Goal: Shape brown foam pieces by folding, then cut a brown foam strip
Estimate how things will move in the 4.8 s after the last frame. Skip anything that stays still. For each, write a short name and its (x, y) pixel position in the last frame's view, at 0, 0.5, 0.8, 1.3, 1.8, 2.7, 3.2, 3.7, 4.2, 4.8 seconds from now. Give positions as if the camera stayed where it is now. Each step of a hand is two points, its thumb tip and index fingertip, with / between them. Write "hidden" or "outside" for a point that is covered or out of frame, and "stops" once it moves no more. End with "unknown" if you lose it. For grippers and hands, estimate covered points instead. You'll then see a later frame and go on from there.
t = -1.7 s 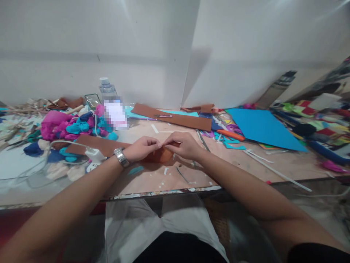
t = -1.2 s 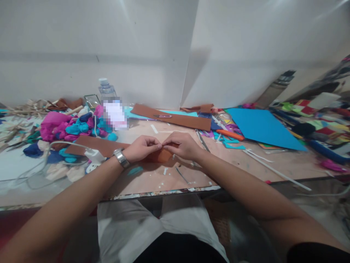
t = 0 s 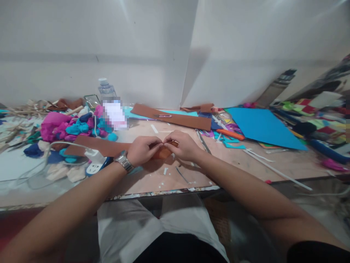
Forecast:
brown foam strip with a folded end: (163, 154) (164, 154) (165, 156) (167, 156) (167, 156) (169, 158) (170, 155) (169, 157) (168, 156) (168, 154)
left hand: (163, 145)/(162, 147) (162, 146)/(162, 148) (162, 147)/(162, 149) (164, 148)/(162, 150) (163, 148)/(162, 152) (165, 154)/(161, 156) (165, 153)/(159, 156) (165, 153)/(160, 156) (165, 151)/(161, 155) (165, 150)/(161, 154)
right hand: (166, 144)/(165, 145) (166, 145)/(166, 146) (167, 147)/(167, 150) (166, 147)/(167, 149) (165, 144)/(166, 148) (165, 149)/(169, 154) (167, 143)/(166, 147) (166, 146)/(167, 148) (166, 147)/(168, 147) (169, 141)/(167, 141)

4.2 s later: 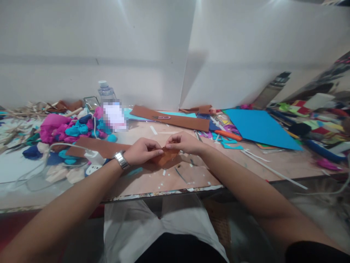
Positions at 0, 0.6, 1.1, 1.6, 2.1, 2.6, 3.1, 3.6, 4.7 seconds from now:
brown foam strip with a folded end: (167, 157) (167, 155) (166, 155) (167, 153) (166, 152) (165, 150) (164, 149) (164, 148) (166, 151)
left hand: (164, 152)/(161, 156) (164, 151)/(161, 155) (164, 151)/(161, 155) (164, 151)/(161, 154) (163, 149)/(161, 153) (162, 146)/(160, 149) (162, 144)/(160, 148) (162, 145)/(160, 149) (164, 149)/(162, 152)
right hand: (165, 148)/(167, 148) (168, 142)/(166, 142) (167, 143)/(167, 144) (168, 140)/(168, 143) (171, 138)/(169, 141) (172, 136)/(165, 140) (172, 143)/(167, 142) (172, 149)/(168, 145) (170, 147)/(166, 143)

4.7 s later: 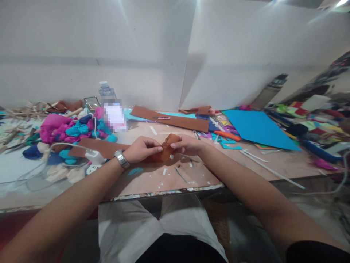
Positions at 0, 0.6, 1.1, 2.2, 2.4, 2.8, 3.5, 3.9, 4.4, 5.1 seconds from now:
brown foam strip with a folded end: (166, 151) (165, 152) (164, 160) (162, 160) (162, 158) (161, 157) (160, 162) stops
left hand: (164, 149)/(162, 152) (162, 148)/(160, 152) (163, 155)/(162, 157) (163, 152)/(161, 158) (162, 150)/(160, 156) (156, 150)/(157, 155) (164, 155)/(161, 160) (155, 155)/(162, 157) (153, 156)/(159, 157) (160, 155)/(162, 158)
right hand: (171, 147)/(166, 143) (171, 133)/(167, 130) (165, 154)/(167, 153) (165, 151)/(164, 150) (168, 149)/(167, 150) (171, 147)/(171, 147) (165, 152)/(164, 152) stops

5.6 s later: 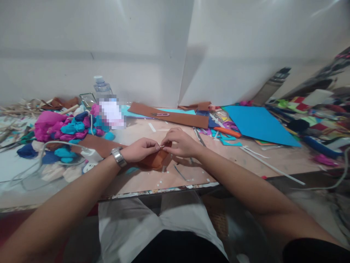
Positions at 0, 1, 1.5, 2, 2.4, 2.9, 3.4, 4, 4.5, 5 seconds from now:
brown foam strip with a folded end: (156, 159) (156, 161) (156, 161) (157, 161) (156, 162) (157, 160) stops
left hand: (163, 148)/(158, 155) (163, 150)/(159, 156) (163, 151)/(159, 155) (162, 150)/(159, 154) (162, 151)/(159, 154) (163, 150)/(161, 154) (164, 151)/(161, 155) stops
right hand: (164, 149)/(162, 148) (163, 150)/(164, 149) (163, 150)/(164, 150) (164, 149)/(165, 149) (165, 149)/(164, 150) (163, 148)/(166, 150) (164, 149)/(166, 151) (166, 152)/(167, 153) (164, 153)/(167, 152) (164, 151)/(164, 151)

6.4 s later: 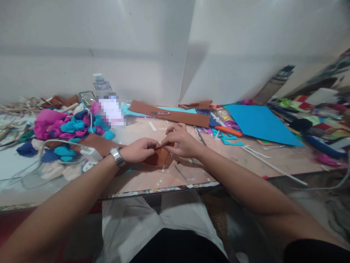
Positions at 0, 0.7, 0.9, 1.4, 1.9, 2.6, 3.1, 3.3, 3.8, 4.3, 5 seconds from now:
brown foam strip with a folded end: (156, 158) (156, 158) (156, 158) (155, 159) (155, 159) (157, 156) (159, 156) (159, 156) (160, 156) (159, 156) (158, 144)
left hand: (153, 154)/(159, 155) (162, 147)/(158, 154) (162, 146)/(157, 153) (163, 148)/(157, 154) (164, 147)/(158, 153) (158, 146)/(159, 148) (160, 147)/(160, 149) (159, 147)/(160, 149) (161, 148)/(159, 150) (160, 148)/(160, 150) (150, 140)/(155, 139)
right hand: (165, 146)/(161, 147) (165, 146)/(162, 147) (165, 147)/(163, 146) (164, 148)/(162, 148) (163, 148)/(163, 148) (164, 146)/(164, 147) (165, 145)/(165, 147) (165, 145)/(165, 147) (164, 147)/(164, 148) (165, 146)/(166, 147) (171, 137)/(172, 138)

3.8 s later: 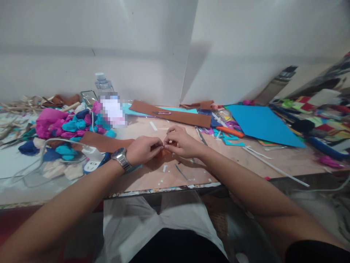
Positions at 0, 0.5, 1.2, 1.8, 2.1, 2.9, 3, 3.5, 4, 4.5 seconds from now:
brown foam strip with a folded end: (161, 156) (161, 155) (159, 143) (159, 140) (157, 138) (161, 154) (161, 154) (161, 146) (160, 149) (159, 158)
left hand: (162, 148)/(160, 150) (161, 148)/(161, 150) (151, 140)/(156, 138) (150, 134)/(151, 134) (143, 132)/(148, 131) (161, 148)/(159, 153) (160, 148)/(159, 153) (155, 141)/(153, 146) (152, 141)/(155, 141) (163, 150)/(159, 156)
right hand: (165, 147)/(165, 148) (166, 146)/(167, 147) (172, 137)/(173, 138) (174, 134)/(175, 135) (174, 133)/(174, 134) (165, 146)/(166, 148) (166, 146)/(167, 147) (176, 135)/(176, 136) (173, 139)/(174, 140) (166, 148)/(166, 149)

